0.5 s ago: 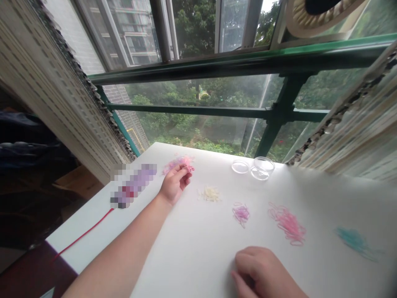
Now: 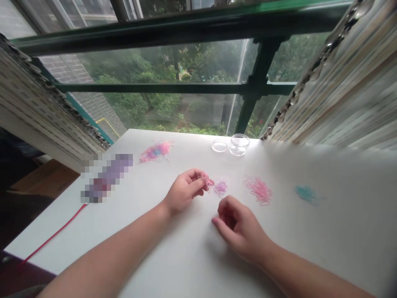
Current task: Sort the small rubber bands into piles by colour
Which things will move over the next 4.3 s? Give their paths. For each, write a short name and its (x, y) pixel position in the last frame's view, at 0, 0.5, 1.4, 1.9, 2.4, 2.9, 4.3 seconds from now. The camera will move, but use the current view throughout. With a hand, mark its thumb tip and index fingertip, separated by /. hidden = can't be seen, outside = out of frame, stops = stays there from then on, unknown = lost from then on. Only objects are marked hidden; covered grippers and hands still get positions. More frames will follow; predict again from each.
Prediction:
small bunch of mostly pink rubber bands: (207, 182) (220, 201) (214, 220) (189, 230) (172, 190) (182, 188) hidden
left hand: (208, 180)/(207, 181) (222, 202)/(221, 202) (217, 218)/(217, 218) (198, 233)/(198, 229) (173, 184)/(174, 184) (182, 186)/(181, 185) (205, 192)/(201, 190)
right hand: (217, 223)/(224, 221) (222, 209)/(228, 202) (227, 202)/(225, 206) (194, 170)/(192, 172) (211, 224)/(210, 226) (220, 258)/(229, 257) (223, 263)/(232, 262)

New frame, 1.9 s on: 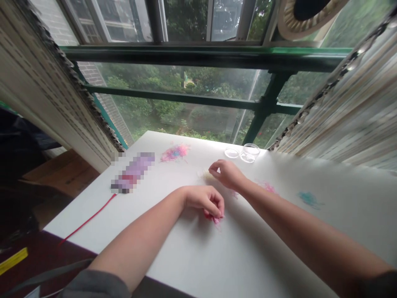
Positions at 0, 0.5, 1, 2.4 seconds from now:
small bunch of mostly pink rubber bands: (215, 219) (200, 185) (206, 184) hidden
left hand: (225, 220)/(222, 219) (202, 180)/(200, 181) (208, 182)/(204, 182) (224, 190)/(221, 188)
right hand: (213, 171)/(211, 172) (231, 217)/(230, 219) (239, 246)/(248, 244) (243, 250)/(251, 248)

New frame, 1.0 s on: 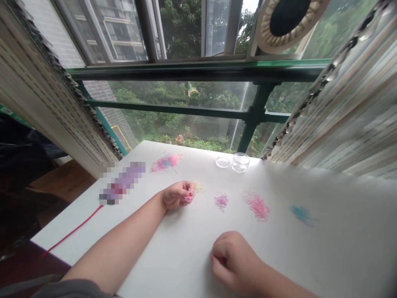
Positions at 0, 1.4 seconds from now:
left hand: (190, 195)/(188, 194) (208, 202)/(205, 201)

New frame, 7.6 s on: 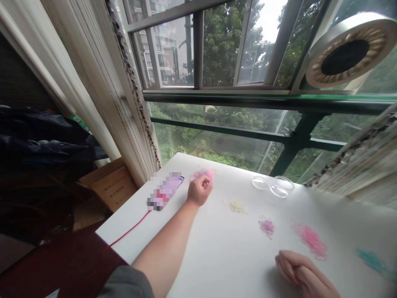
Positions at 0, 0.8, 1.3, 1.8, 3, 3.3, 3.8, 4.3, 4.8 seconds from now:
pink rubber band: hidden hidden (263, 236) (263, 232) (263, 231) (265, 239) (304, 229) (326, 237) (310, 235)
left hand: (210, 183)/(209, 187) (243, 215)/(241, 216) (263, 234)/(260, 235) (262, 235)/(261, 234) (262, 234)/(258, 237) (265, 240)/(260, 243) (258, 228)/(253, 233) (253, 220)/(248, 226) (246, 210)/(244, 218)
right hand: (287, 263)/(298, 285) (277, 255)/(273, 261) (258, 241)/(259, 247) (258, 236)/(263, 236) (264, 241)/(260, 230) (270, 249)/(261, 238) (306, 234)/(301, 235) (334, 243)/(323, 238) (318, 242)/(312, 239)

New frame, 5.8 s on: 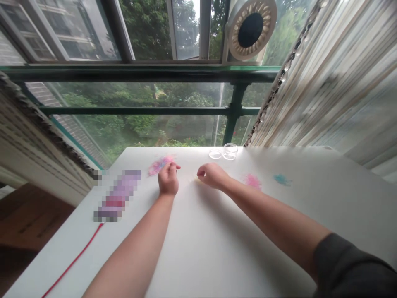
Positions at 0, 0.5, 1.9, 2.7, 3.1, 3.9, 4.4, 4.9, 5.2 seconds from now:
small clump of pink rubber bands: hidden hidden hidden (155, 161) (167, 165) (204, 175) (211, 179) (210, 177) (205, 175)
left hand: (172, 164)/(178, 169) (147, 164)/(151, 161) (166, 163)/(168, 163) (157, 162)/(158, 161) unknown
right hand: (203, 176)/(199, 177) (206, 217)/(207, 224) (207, 220)/(208, 225) (207, 219)/(209, 223) (208, 218)/(209, 222) (208, 196)/(211, 196) (210, 192)/(214, 197) stops

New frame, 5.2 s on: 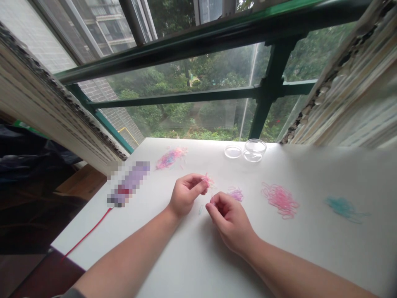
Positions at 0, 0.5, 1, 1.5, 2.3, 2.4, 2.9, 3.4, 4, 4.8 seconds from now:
small clump of pink rubber bands: (207, 180) (212, 182) (282, 192) (281, 191) (281, 194) (281, 194) hidden hidden hidden hidden
left hand: (208, 183)/(208, 184) (211, 182)/(211, 185) (279, 195)/(276, 194) (279, 190)/(275, 192) (274, 192)/(274, 193) (274, 193)/(274, 195) (276, 184)/(274, 185) (250, 170)/(247, 169) (288, 175)/(285, 172) (283, 185)/(281, 186)
right hand: (208, 206)/(213, 212) (199, 235)/(201, 236) (194, 239)/(198, 237) stops

